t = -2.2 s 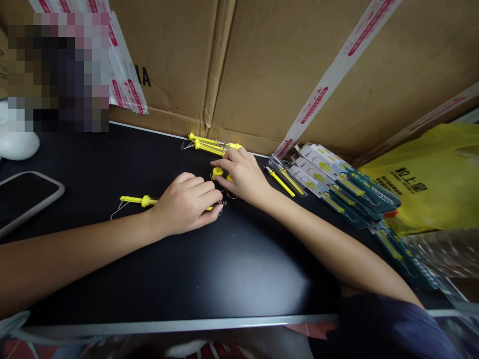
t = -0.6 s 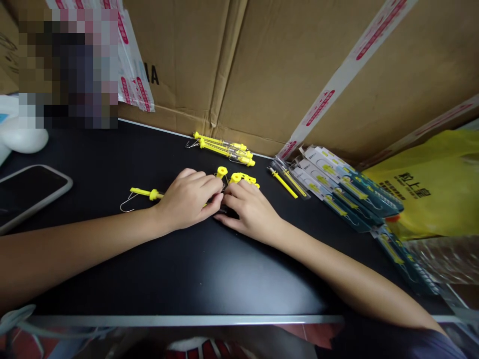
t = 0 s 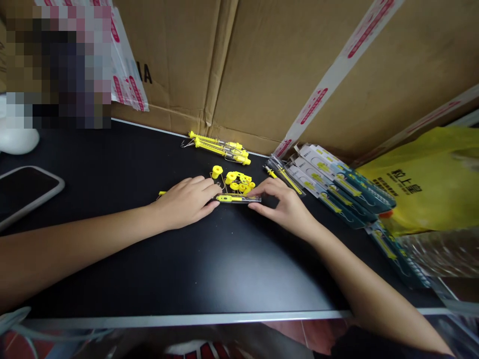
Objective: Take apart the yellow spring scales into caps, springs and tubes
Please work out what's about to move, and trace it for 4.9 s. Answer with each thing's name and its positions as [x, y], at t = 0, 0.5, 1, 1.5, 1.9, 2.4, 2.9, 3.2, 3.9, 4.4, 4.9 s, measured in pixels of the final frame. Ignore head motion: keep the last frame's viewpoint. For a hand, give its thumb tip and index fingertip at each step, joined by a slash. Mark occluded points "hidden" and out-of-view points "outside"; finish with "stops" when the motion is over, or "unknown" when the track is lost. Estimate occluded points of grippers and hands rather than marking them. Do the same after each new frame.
clear plastic scale tube: [234, 199] [236, 198] [240, 193] [252, 183] [274, 173] [290, 166] [266, 176] [270, 173] [275, 185] stops
yellow scale rod with metal spring: [193, 197] [191, 199] [196, 196] [206, 188] [207, 188] [209, 189] [208, 192] [209, 192] [216, 207] [216, 196] [228, 221]
flat yellow spring anchor: [228, 198] [229, 198] [230, 193] [237, 185] [235, 185] [225, 194] [226, 195] [227, 196] [230, 210] [236, 196] [248, 203]
round yellow end cap: [162, 194] [158, 197] hidden hidden hidden hidden hidden hidden hidden hidden [220, 246]
left hand: [217, 203]/[218, 197] [220, 204]/[222, 195] [217, 202]/[218, 186] [213, 194]/[219, 183] [216, 192]/[219, 184] [217, 194]/[218, 188] [216, 195]/[218, 190] [218, 197]/[218, 192] [226, 213]/[225, 208] [216, 192]/[222, 187] [226, 208]/[226, 194]
right hand: [251, 206]/[248, 197] [252, 203]/[250, 196] [258, 199]/[258, 190] [273, 185]/[271, 178] [302, 168]/[296, 163] [292, 167]/[288, 160] [268, 181]/[267, 171] [271, 178]/[272, 169] [228, 219]/[228, 205] [239, 199]/[231, 197] [240, 198]/[234, 197]

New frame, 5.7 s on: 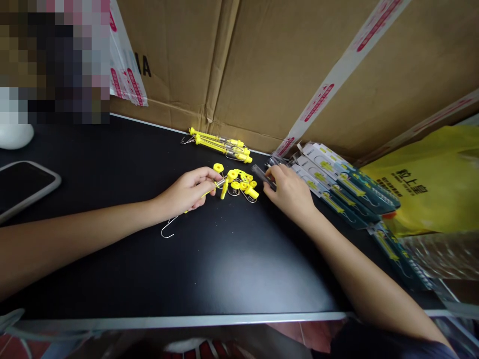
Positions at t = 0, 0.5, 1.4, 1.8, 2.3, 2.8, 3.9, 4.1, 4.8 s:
clear plastic scale tube: [264, 177] [270, 168] [282, 181] stops
yellow scale rod with metal spring: [202, 194] [205, 198] [221, 197] [221, 203] [224, 205] [224, 207] [224, 205] [224, 204] [221, 201]
flat yellow spring anchor: [225, 189] [228, 199] [236, 204] [232, 206] [231, 208] [231, 209] [234, 210] [233, 209] [233, 203]
left hand: [215, 185]/[221, 183] [223, 196]/[228, 192] [223, 200]/[226, 195] [223, 205]/[223, 203] [223, 209]/[229, 204] [222, 207]/[228, 205] [222, 207]/[221, 205] stops
right hand: [268, 183]/[267, 178] [267, 175]/[268, 177] [237, 210]/[232, 218] [232, 213]/[238, 225] [231, 215]/[233, 228] [233, 213]/[236, 232] [232, 213]/[237, 215] [231, 212]/[239, 214] [236, 207]/[238, 211]

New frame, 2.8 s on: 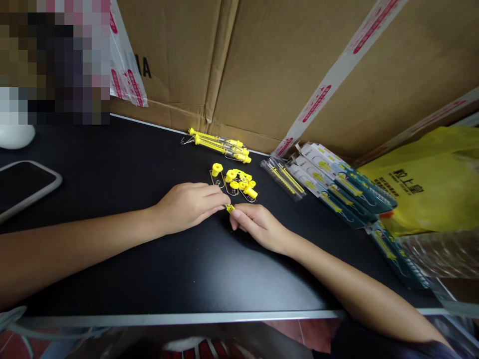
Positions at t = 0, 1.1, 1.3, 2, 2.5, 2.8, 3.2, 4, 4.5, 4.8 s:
yellow scale rod with metal spring: [223, 206] [223, 205] [223, 204] [220, 201] [222, 197] [211, 192] [209, 193] [222, 203] [224, 186] [225, 190]
flat yellow spring anchor: [230, 208] [233, 210] [232, 208] [232, 203] [239, 192] [233, 194] [231, 191] hidden hidden hidden
left hand: [222, 206]/[227, 205] [221, 206]/[220, 204] [221, 206]/[222, 204] [221, 204]/[221, 202] [221, 201]/[224, 197] [219, 195]/[222, 187] [213, 196]/[222, 186] [220, 207]/[239, 190] [221, 207]/[237, 190] [223, 208]/[234, 191]
right hand: [232, 212]/[235, 231] [231, 213]/[236, 214] [230, 212]/[238, 213] [235, 206]/[237, 210] [242, 197]/[247, 200] [237, 201]/[236, 197] [235, 198]/[231, 191] [225, 212]/[228, 208] [239, 206]/[244, 208] [231, 219]/[236, 219]

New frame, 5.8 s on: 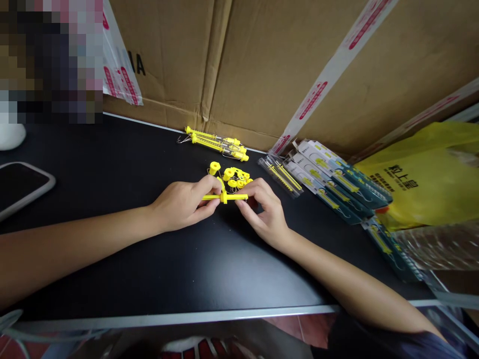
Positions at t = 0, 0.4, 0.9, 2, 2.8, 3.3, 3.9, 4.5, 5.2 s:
yellow scale rod with metal spring: [220, 197] [213, 199] [226, 210] [220, 199] [221, 211] [215, 210] [216, 207] [224, 208] [225, 207]
metal wire hook: hidden hidden hidden [241, 198] [233, 212] [233, 203] [230, 201] [235, 200] [236, 199]
left hand: [215, 200]/[216, 193] [222, 204]/[199, 206] [224, 215]/[226, 200] [219, 202]/[211, 205] [218, 211]/[215, 215] [219, 214]/[232, 189] [220, 208]/[227, 191] [219, 208]/[232, 186] [216, 207]/[231, 189]
right hand: [238, 202]/[236, 199] [234, 208]/[234, 206] [228, 214]/[230, 215] [239, 196]/[247, 194] [237, 212]/[234, 198] [230, 221]/[232, 184] [227, 216]/[231, 216] [228, 213]/[231, 228] [229, 215]/[230, 230]

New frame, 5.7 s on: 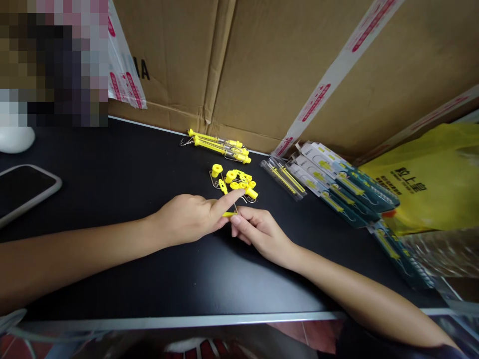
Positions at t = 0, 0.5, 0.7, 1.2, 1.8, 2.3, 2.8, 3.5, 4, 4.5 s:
yellow scale rod with metal spring: [227, 214] [227, 216] [228, 215] [228, 213] [228, 210] [230, 210] [232, 212] [211, 166] [218, 191] [221, 196]
metal wire hook: [239, 204] [239, 206] [239, 205] [239, 204] [240, 201] [238, 201] [240, 203] [242, 206] [239, 196] [234, 196]
left hand: [223, 214]/[239, 192] [224, 215]/[235, 196] [224, 214]/[234, 197] [222, 214]/[234, 197] [225, 212]/[222, 203] [223, 213]/[216, 214] [220, 213]/[215, 213] [206, 168]/[194, 166] [216, 196]/[208, 193] [214, 199]/[211, 201]
right hand: [231, 219]/[233, 237] [229, 222]/[231, 240] [229, 222]/[232, 239] [229, 220]/[232, 237] [232, 217]/[235, 236] [230, 219]/[235, 235] [232, 222]/[236, 237] [232, 226]/[239, 242] [236, 205]/[249, 214] [232, 200]/[245, 205]

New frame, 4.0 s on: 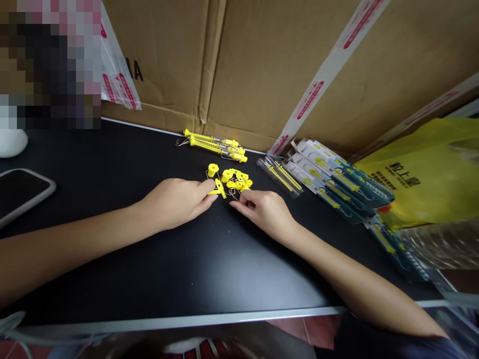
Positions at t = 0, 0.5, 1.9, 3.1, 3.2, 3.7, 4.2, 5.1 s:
yellow scale rod with metal spring: [214, 191] [217, 196] [226, 180] [220, 181] [220, 179] [221, 189] [221, 189] [262, 173]
round yellow end cap: hidden hidden [214, 179] [247, 184] [250, 183] [242, 177] [242, 181] hidden
left hand: [212, 196]/[204, 194] [211, 200]/[207, 201] [211, 177]/[213, 175] [208, 179]/[208, 177] [207, 178]/[206, 177] [212, 186]/[209, 186] [211, 187]/[210, 188] [218, 200]/[228, 180]
right hand: [232, 205]/[246, 213] [228, 199]/[242, 204] [246, 188]/[247, 190] [243, 191]/[251, 185] [246, 188]/[255, 181] [242, 179]/[244, 175] [248, 176]/[242, 174] [269, 179]/[272, 179]

